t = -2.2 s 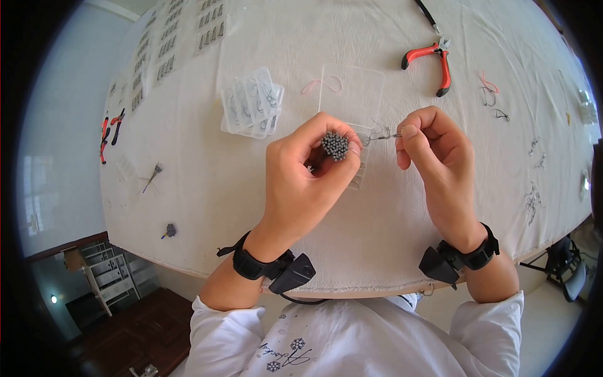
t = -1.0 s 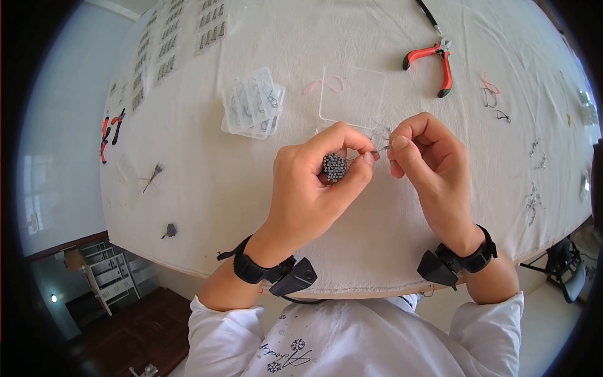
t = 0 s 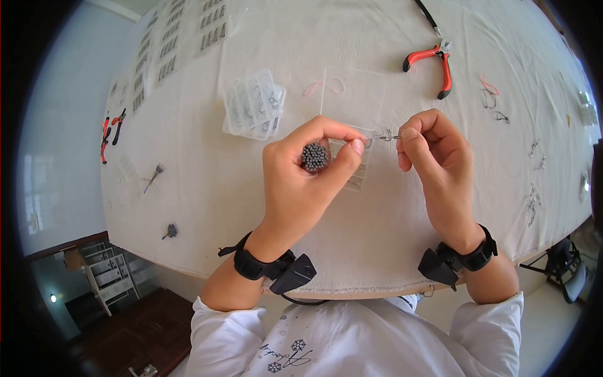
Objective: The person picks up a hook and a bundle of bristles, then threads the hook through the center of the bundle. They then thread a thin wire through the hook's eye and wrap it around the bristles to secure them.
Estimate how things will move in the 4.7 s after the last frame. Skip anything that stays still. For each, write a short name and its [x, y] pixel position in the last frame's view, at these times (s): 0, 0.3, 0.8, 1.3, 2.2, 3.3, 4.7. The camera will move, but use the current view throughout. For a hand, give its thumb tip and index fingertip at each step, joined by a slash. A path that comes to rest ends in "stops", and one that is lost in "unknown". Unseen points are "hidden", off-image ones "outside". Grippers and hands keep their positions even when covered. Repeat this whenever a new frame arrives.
bundle of gray-tipped bristles: [314, 157] [296, 149] [279, 138] [326, 148] [317, 142] [302, 144] [307, 149]
small metal hook with thin wire: [383, 139] [377, 145] [389, 135] [370, 141] [368, 142] [363, 153] [364, 152]
open clear plastic hook box: [350, 123] [350, 123] [350, 123] [350, 123] [350, 123] [345, 136] [353, 133]
left hand: [353, 144]/[355, 143] [340, 132]/[342, 133] [305, 134]/[306, 138] [337, 150]/[334, 149] [343, 145]/[348, 135] [355, 137]/[355, 140] [360, 159]/[358, 143]
right hand: [405, 131]/[406, 137] [387, 142]/[387, 148] [400, 133]/[400, 126] [391, 137]/[398, 134] [385, 134]/[386, 137] [365, 161]/[353, 162] [378, 149]/[376, 152]

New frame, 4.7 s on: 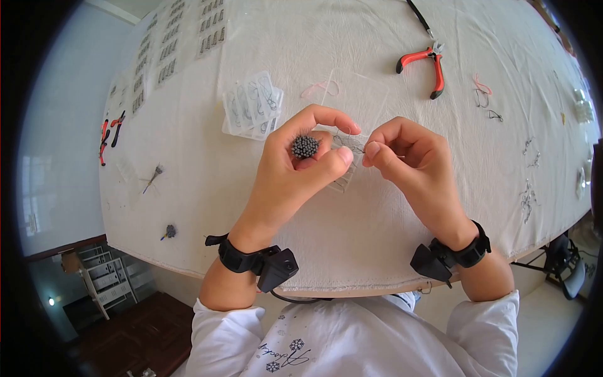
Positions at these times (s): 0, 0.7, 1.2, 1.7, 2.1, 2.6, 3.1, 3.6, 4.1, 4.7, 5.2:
bundle of gray-tipped bristles: [303, 147] [311, 153] [313, 157] [308, 152] [312, 155] [316, 158] [316, 154] [312, 154] [321, 161] stops
small metal hook with thin wire: [359, 150] [360, 151] [365, 148] [359, 148] [361, 154] [362, 155] [369, 151] [363, 150] [364, 153] [369, 157] [368, 152]
left hand: [355, 155]/[353, 141] [346, 153]/[342, 160] [351, 149]/[349, 152] [347, 148]/[348, 150] [352, 155]/[350, 159] [352, 159]/[350, 162] [356, 156]/[356, 157] [355, 153]/[351, 158] [354, 159]/[352, 159] [357, 160]/[355, 156] [355, 157]/[355, 155]

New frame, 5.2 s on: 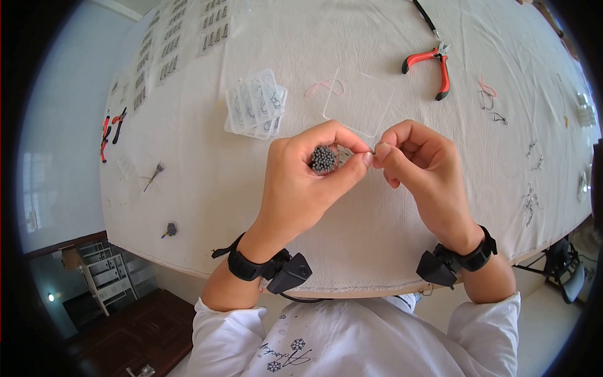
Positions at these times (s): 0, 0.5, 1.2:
small metal hook with thin wire: [373, 154] [380, 143] [373, 141]
left hand: [361, 158]/[361, 156] [356, 153]/[351, 138] [363, 151]/[361, 145]
right hand: [380, 150]/[379, 153] [392, 139]/[386, 145] [383, 144]/[382, 152]

